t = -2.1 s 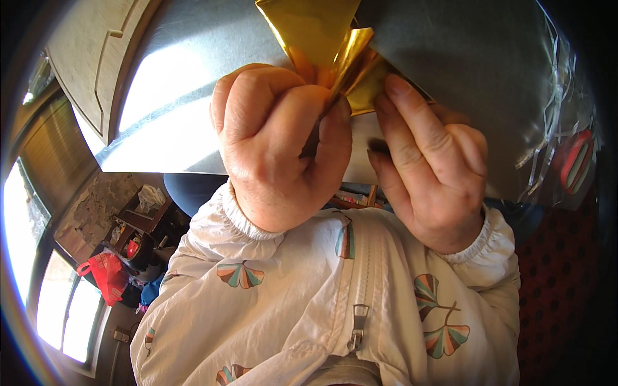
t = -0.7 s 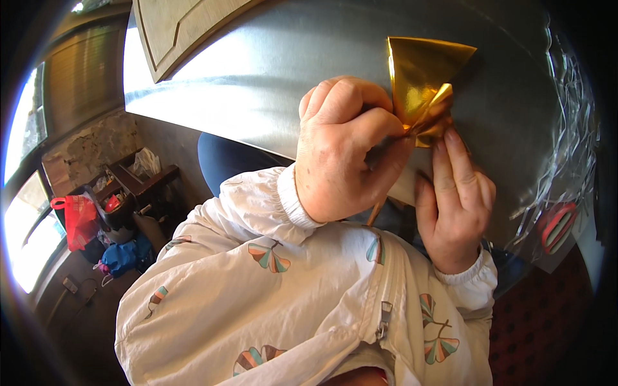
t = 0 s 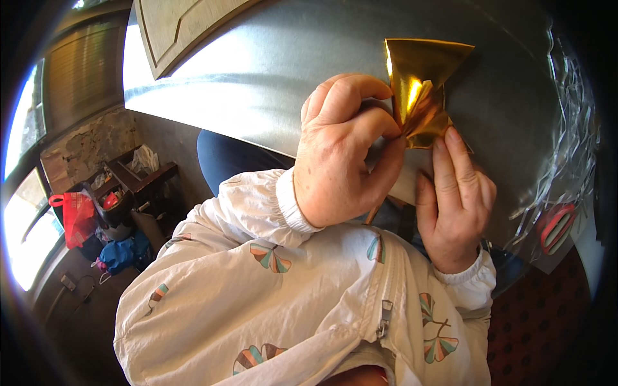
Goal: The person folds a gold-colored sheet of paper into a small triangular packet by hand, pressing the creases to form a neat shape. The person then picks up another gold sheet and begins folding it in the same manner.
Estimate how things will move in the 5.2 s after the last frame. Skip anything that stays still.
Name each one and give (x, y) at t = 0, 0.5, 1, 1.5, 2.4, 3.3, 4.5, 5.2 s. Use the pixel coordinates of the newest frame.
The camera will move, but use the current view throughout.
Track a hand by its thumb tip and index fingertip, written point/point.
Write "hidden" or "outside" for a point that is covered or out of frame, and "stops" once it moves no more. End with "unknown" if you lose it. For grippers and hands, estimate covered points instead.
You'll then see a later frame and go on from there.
folded gold paper packet: (425, 96) (424, 94) (425, 92) (423, 95) (413, 95) (411, 98) (426, 83) (425, 84)
left hand: (382, 139)/(388, 133) (376, 142)/(402, 102) (376, 144)/(400, 102) (379, 140)/(397, 106) (396, 212)/(417, 132) (391, 210)/(414, 137) (389, 192)/(432, 131) (412, 188)/(405, 75)
right hand: (424, 177)/(435, 141) (424, 172)/(419, 142) (426, 172)/(420, 142) (427, 173)/(421, 143) (425, 173)/(431, 150) (435, 176)/(442, 157) (420, 161)/(437, 128) (421, 150)/(435, 117)

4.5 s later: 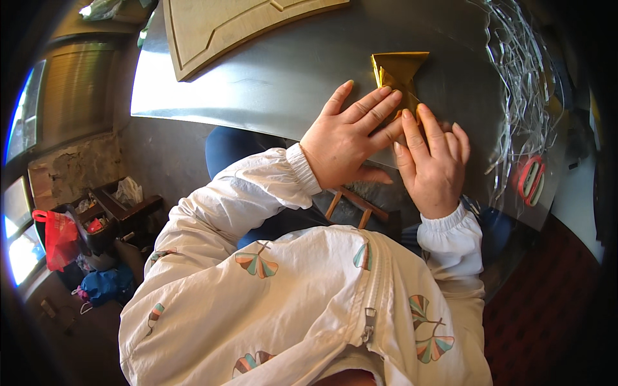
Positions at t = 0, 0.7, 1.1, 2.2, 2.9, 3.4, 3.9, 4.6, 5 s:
folded gold paper packet: (400, 85) (399, 84) (397, 85) (422, 157) (429, 149) (434, 159) (443, 170) (403, 121) (385, 59)
left hand: (381, 179)/(409, 118) (401, 168)/(385, 80) (391, 123)/(363, 54) (417, 119)/(409, 115) (413, 108)/(407, 105) (426, 112)/(427, 110) (452, 157)/(453, 141) (386, 105)/(389, 88) (332, 46)/(312, 20)
right hand: (403, 144)/(412, 115) (403, 136)/(409, 109) (402, 134)/(408, 108) (418, 167)/(430, 153) (441, 172)/(439, 179) (437, 190)/(440, 183) (436, 182)/(440, 184) (407, 166)/(405, 148) (388, 95)/(383, 82)

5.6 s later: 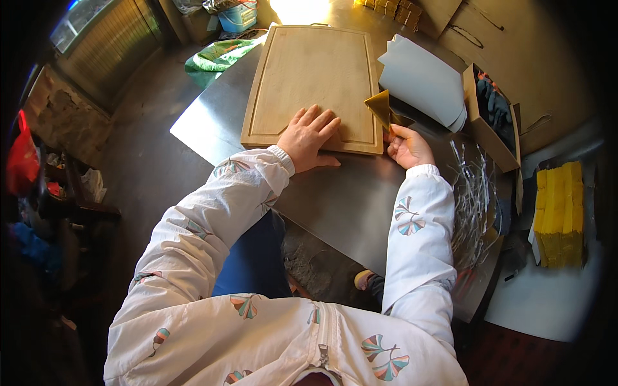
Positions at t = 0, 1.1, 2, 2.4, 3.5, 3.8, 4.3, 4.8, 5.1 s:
folded gold paper packet: (383, 110) (341, 52) hidden hidden hidden hidden hidden hidden hidden
wooden cutting board: (315, 85) (360, 34) (312, 89) stops
gold foil sheet with white back: (423, 80) (423, 80) (421, 74) (423, 69) (426, 82) (384, 210) (368, 229) (360, 213) (349, 209)
left hand: (332, 162)/(338, 118) (332, 33)/(356, 27) (320, 166)/(330, 132) (326, 169)/(336, 143) (337, 165)/(332, 119) (331, 198)/(351, 177) (323, 233)/(329, 228) (308, 210)/(311, 202) (299, 194)/(294, 194)
right hand: (392, 124)/(389, 123) (345, 58)/(345, 58) (429, 107)/(432, 98) (438, 99)/(439, 102) (442, 130)/(445, 129) (405, 254)/(408, 251) (427, 248)/(424, 246) (423, 210)/(419, 211) (407, 204)/(408, 207)

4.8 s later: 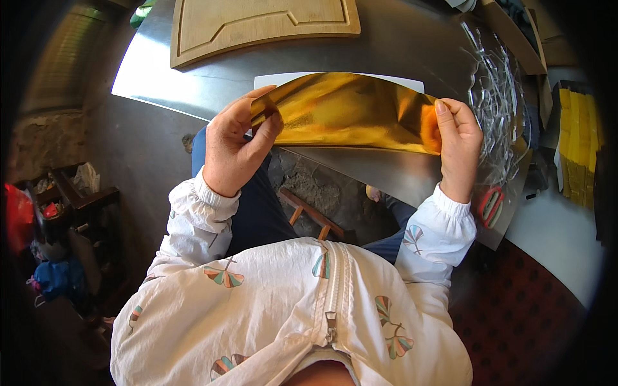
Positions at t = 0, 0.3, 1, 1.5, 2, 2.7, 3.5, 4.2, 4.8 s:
gold foil sheet with white back: (346, 112) (323, 98) (319, 79) (330, 84) (303, 73) (281, 70) (285, 70) (316, 76) (336, 90)
left hand: (273, 120)/(277, 109) (260, 102)/(255, 104) (254, 92)/(251, 100) (253, 89)/(247, 98) (263, 89)/(251, 102) (270, 83)/(257, 97) (271, 84)/(256, 95) (261, 83)/(251, 95) (253, 83)/(246, 94)
right hand: (440, 105)/(434, 106) (415, 97)/(418, 100) (422, 101)/(425, 107) (423, 102)/(425, 108) (432, 103)/(432, 110) (439, 107)/(440, 112) (441, 109)/(442, 114) (432, 105)/(432, 113) (425, 105)/(428, 112)

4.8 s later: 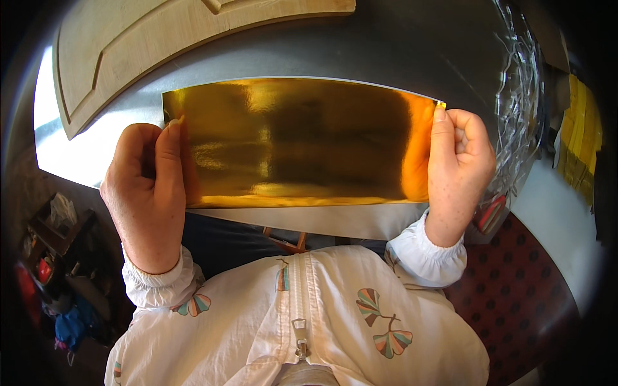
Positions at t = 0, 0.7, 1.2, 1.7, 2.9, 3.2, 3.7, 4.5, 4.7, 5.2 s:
gold foil sheet with white back: (304, 141) (306, 141) (302, 141) (301, 140) (302, 129) (302, 130) (304, 136) (296, 123) (292, 114) (298, 90)
left hand: (170, 126)/(167, 143) (170, 126)/(168, 143) (170, 125)/(168, 141) (179, 124)/(174, 143) (192, 122)/(180, 145) (187, 123)/(180, 141) (172, 117)/(169, 137) (181, 109)/(173, 122) (194, 100)/(183, 116) (224, 75)/(213, 82)
right hand: (438, 112)/(440, 122) (436, 110)/(444, 120) (438, 111)/(443, 120) (442, 110)/(446, 119) (453, 108)/(453, 113) (452, 107)/(452, 112) (435, 106)/(444, 113) (436, 96)/(432, 86) (404, 83)/(426, 84) (354, 66)/(424, 66)

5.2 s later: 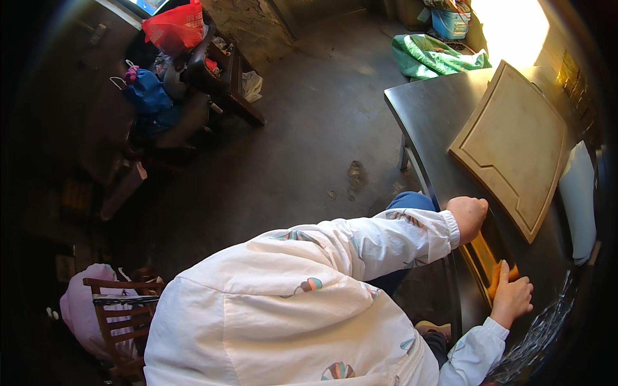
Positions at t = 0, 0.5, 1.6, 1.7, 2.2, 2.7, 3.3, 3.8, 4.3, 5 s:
left hand: (478, 218)/(472, 215) (478, 215)/(474, 211) (497, 282)/(506, 245) (494, 285)/(505, 246) (458, 304)/(496, 249) (468, 289)/(487, 245) (478, 257)/(496, 235) (477, 254)/(496, 235) (477, 254)/(495, 236) (472, 254)/(494, 235)
right hand: (507, 263)/(522, 285) (506, 255)/(512, 255) (501, 249)/(504, 251) (499, 251)/(505, 252) (500, 248)/(507, 252) (494, 246)/(503, 250) (495, 248)/(500, 249) (493, 243)/(499, 249) (491, 243)/(499, 248) (491, 263)/(502, 260)

